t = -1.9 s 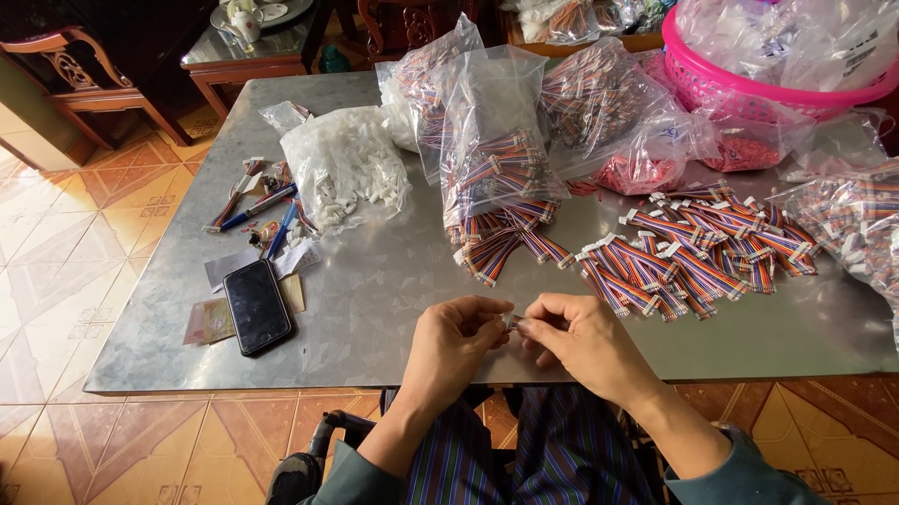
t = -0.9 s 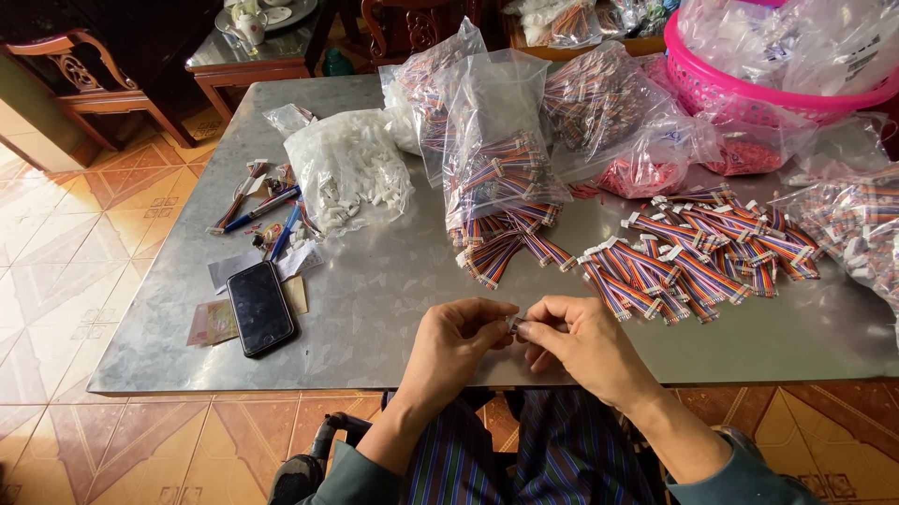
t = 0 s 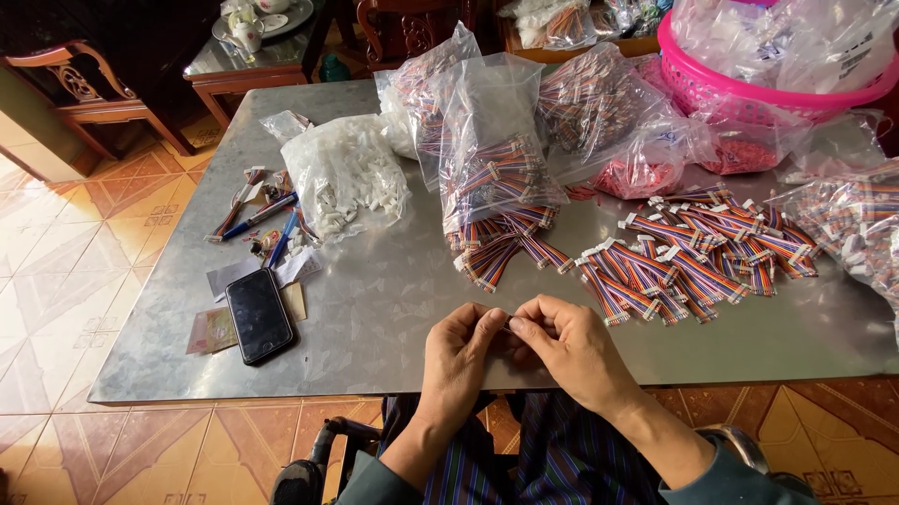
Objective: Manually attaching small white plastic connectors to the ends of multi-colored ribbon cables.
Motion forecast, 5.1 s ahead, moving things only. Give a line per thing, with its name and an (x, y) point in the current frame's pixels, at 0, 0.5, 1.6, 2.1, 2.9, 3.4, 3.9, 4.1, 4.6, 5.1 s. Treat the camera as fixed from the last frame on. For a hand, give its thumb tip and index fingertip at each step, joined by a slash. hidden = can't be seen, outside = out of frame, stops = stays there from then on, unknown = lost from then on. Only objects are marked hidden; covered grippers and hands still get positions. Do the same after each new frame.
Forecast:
multi-colored ribbon cable: (517, 325) (554, 307) (618, 272) (605, 287) (605, 287) hidden hidden hidden hidden hidden
small white plastic connector: (506, 321) (537, 298) (595, 258) (589, 258) (589, 258) hidden hidden hidden hidden hidden
multi-colored ribbon cable: hidden hidden (489, 264) (523, 301) (532, 371) (537, 299) (534, 301) (534, 301) (528, 307) (514, 316)
small white plastic connector: hidden hidden hidden hidden hidden hidden (429, 279) (429, 285) (461, 295) (499, 307)
left hand: (500, 310)/(508, 333) (523, 310)/(512, 304) (484, 295)/(479, 264) (522, 330)/(503, 304) (520, 327)/(515, 335) (452, 269)/(445, 258) (439, 286)/(434, 271) (426, 300)/(419, 282) (467, 304)/(472, 301) (493, 307)/(501, 302)
right hand: (512, 323)/(510, 338) (544, 312)/(539, 318) (594, 269)/(604, 253) (511, 324)/(512, 333) (508, 344)/(511, 360) (533, 297)/(530, 304) (528, 299)/(528, 309) (528, 299)/(528, 310) (524, 305)/(524, 317) (519, 320)/(515, 325)

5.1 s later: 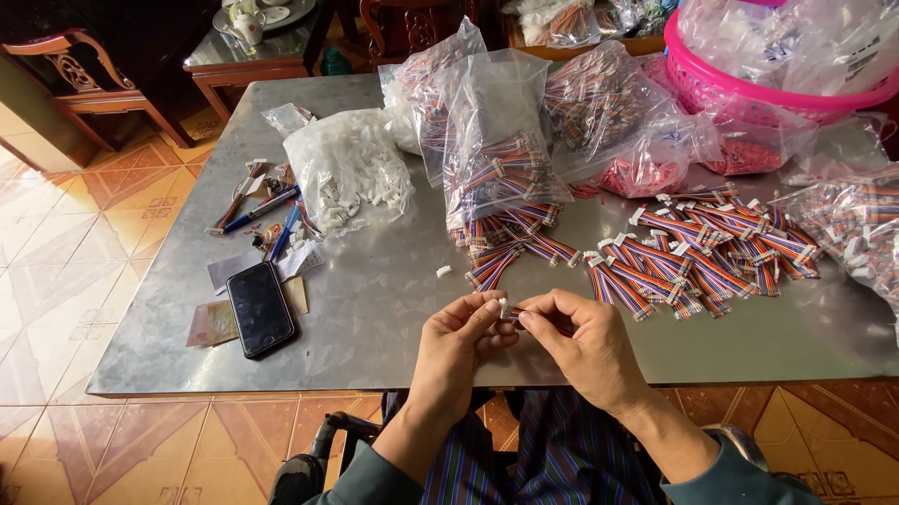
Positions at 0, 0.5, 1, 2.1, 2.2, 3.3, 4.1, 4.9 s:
multi-colored ribbon cable: (518, 314) (521, 317) (527, 321) (530, 324) (528, 326) (526, 332) (548, 307) (623, 284)
small white plastic connector: (503, 304) (505, 310) (511, 316) (517, 321) (516, 323) (517, 322) (532, 297) (607, 264)
multi-colored ribbon cable: (494, 274) (494, 274) (494, 274) (494, 274) (494, 274) (494, 274) (494, 274) (528, 289)
left hand: (497, 304)/(505, 299) (500, 306)/(507, 303) (505, 310)/(515, 307) (513, 320)/(523, 313) (512, 320)/(522, 313) (512, 314)/(514, 334) (523, 309)/(511, 303) (527, 319)/(511, 298)
right hand: (524, 318)/(519, 323) (524, 319)/(521, 324) (527, 320)/(537, 343) (529, 321)/(530, 337) (526, 324)/(528, 342) (519, 326)/(515, 338) (538, 312)/(535, 326) (516, 319)/(510, 321)

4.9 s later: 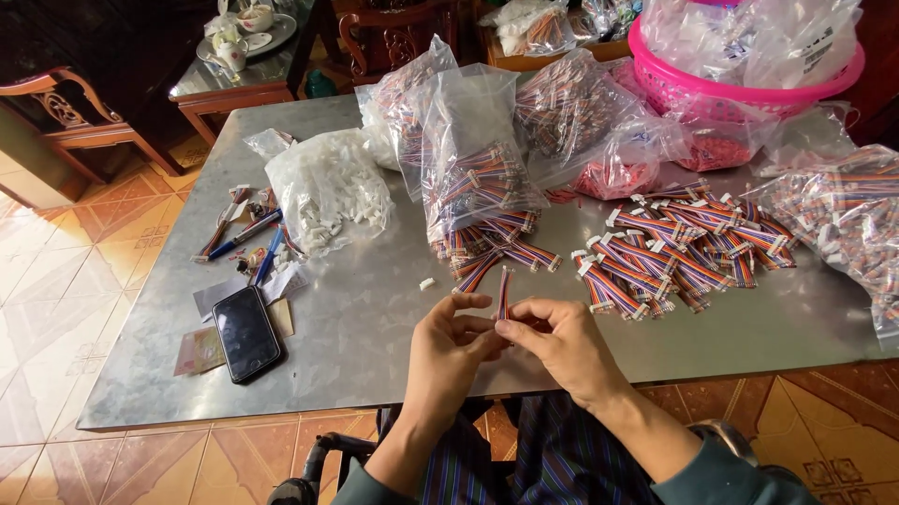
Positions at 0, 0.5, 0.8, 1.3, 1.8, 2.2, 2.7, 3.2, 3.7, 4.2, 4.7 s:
multi-colored ribbon cable: (504, 297) (511, 341) (511, 352) (516, 372) (504, 322) (515, 315) (507, 318) (501, 324) (501, 325) (505, 331) (509, 336)
small white plastic connector: (427, 283) (427, 283) (427, 283) (427, 283) (427, 283) (449, 298) (479, 318) (485, 317) (487, 318) (491, 326) (495, 332)
left hand: (507, 327)/(492, 307) (515, 371)/(495, 322) (490, 333)/(488, 318) (503, 336)/(503, 338) (491, 317)/(479, 312) (432, 288)/(428, 289) (485, 319)/(486, 315) (479, 315)/(488, 305) (480, 316)/(489, 306) (486, 321)/(495, 314) (494, 337)/(499, 318)
right hand: (497, 327)/(491, 330) (502, 329)/(504, 331) (498, 336)/(496, 343) (500, 348)/(497, 362) (503, 325)/(499, 334) (515, 317)/(518, 331) (509, 319)/(510, 335) (502, 327)/(504, 337) (504, 327)/(506, 337) (504, 330)/(509, 350) (515, 341)/(513, 355)

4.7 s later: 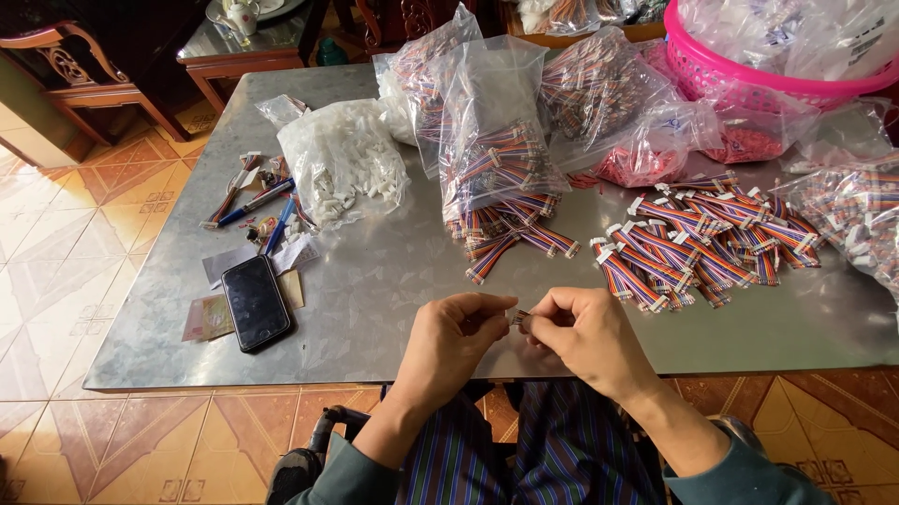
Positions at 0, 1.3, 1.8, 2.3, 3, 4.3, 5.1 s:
multi-colored ribbon cable: (525, 320) (521, 319) (523, 317) (519, 319) (520, 318) (614, 270) (614, 270)
small white plastic connector: (511, 314) (510, 316) (509, 313) (509, 312) (509, 312) (602, 241) (602, 241)
multi-colored ribbon cable: (489, 261) (489, 261) (489, 261) (489, 261) (489, 261) (520, 295) (530, 359)
left hand: (509, 320)/(515, 301) (501, 318)/(509, 299) (502, 317)/(512, 299) (504, 301)/(510, 322) (499, 299)/(503, 322) (519, 329)/(502, 299) (521, 322)/(516, 327)
right hand: (530, 325)/(527, 339) (517, 317)/(518, 331) (513, 325)/(517, 337) (513, 317)/(512, 330) (509, 320)/(509, 337) (508, 318)/(505, 323) (509, 332)/(507, 342)

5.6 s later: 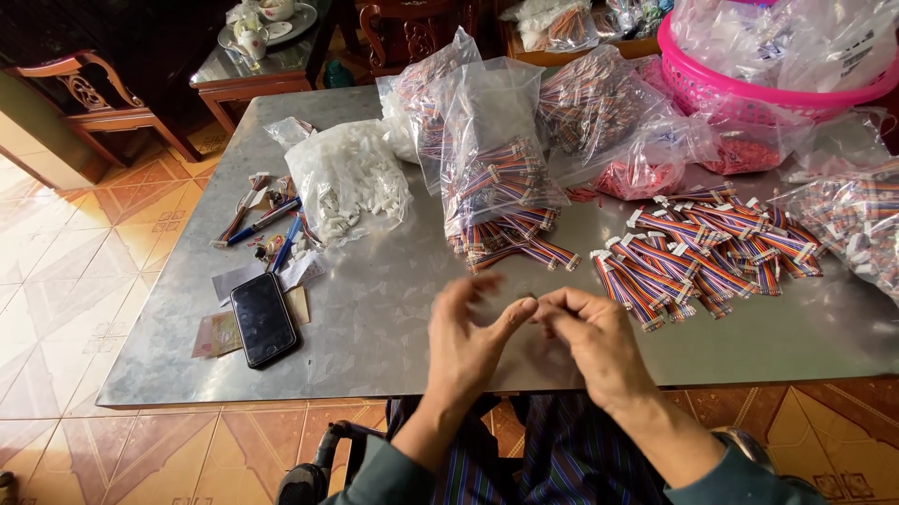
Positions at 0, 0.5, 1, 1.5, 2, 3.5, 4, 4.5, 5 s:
multi-colored ribbon cable: (539, 306) (545, 295) (556, 274) (536, 313) (525, 317) (533, 332) (535, 331) (524, 321) (527, 320)
small white plastic connector: hidden hidden hidden (461, 291) (501, 310) (519, 328) (520, 328) (512, 319) (513, 317)
left hand: (539, 307)/(500, 279) (500, 294)/(476, 250) (488, 308)/(476, 273) (471, 297)/(466, 288) (496, 311)/(507, 314) (515, 327)/(517, 314) (513, 334)/(516, 316) (505, 321)/(508, 305) (504, 321)/(509, 305)
right hand: (529, 306)/(523, 317) (533, 298)/(537, 308) (548, 278)/(547, 284) (530, 316)/(535, 327) (529, 323)/(523, 329) (530, 337)/(533, 350) (538, 338)/(537, 352) (525, 324)/(523, 332) (522, 328)/(525, 337)

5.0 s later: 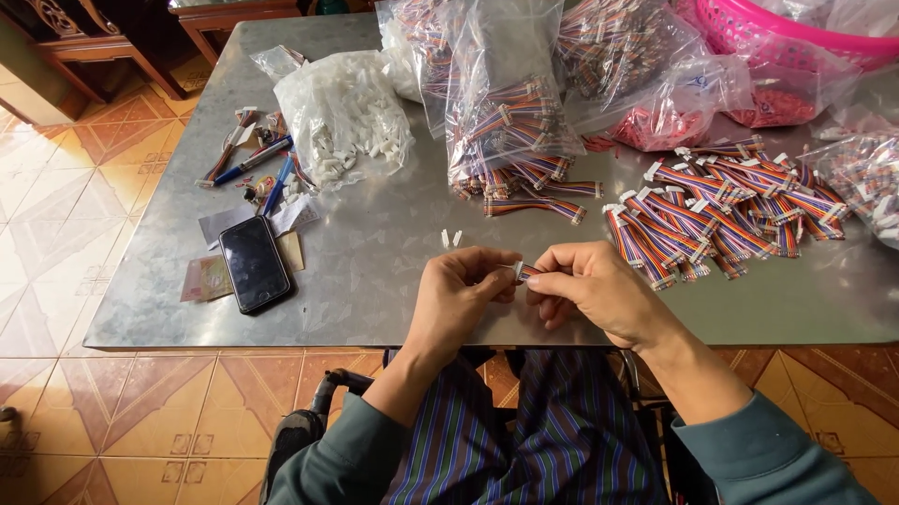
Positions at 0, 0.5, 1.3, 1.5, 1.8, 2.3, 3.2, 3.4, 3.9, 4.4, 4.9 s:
multi-colored ribbon cable: (535, 274) (530, 272) (529, 264) (523, 264) (523, 259) (519, 261) (526, 274) (546, 256) (556, 258) (564, 226) (564, 226)
small white plastic connector: (520, 271) (515, 268) (514, 259) (514, 258) (518, 253) (516, 254) (520, 265) (531, 249) (537, 250) hidden hidden
multi-colored ribbon cable: (535, 205) (535, 205) (535, 205) (535, 205) (535, 205) (535, 205) (535, 205) (535, 205) (528, 205) (522, 242) (528, 282)
left hand: (510, 274)/(515, 257) (508, 271)/(512, 254) (504, 247)/(512, 246) (506, 248)/(513, 256) (511, 244)/(518, 258) (510, 245)/(512, 265) (513, 255)/(515, 277) (511, 247)/(499, 228) (505, 221)/(516, 197) (519, 273)/(509, 248) (531, 315)/(516, 268)
right hand: (528, 282)/(531, 291) (525, 281)/(529, 294) (520, 267)/(523, 278) (517, 267)/(518, 270) (517, 258)/(513, 270) (513, 265)/(512, 269) (519, 274)/(513, 287) (536, 259)/(533, 271) (540, 263)/(536, 270) (543, 254)/(540, 252) (513, 277)/(520, 281)

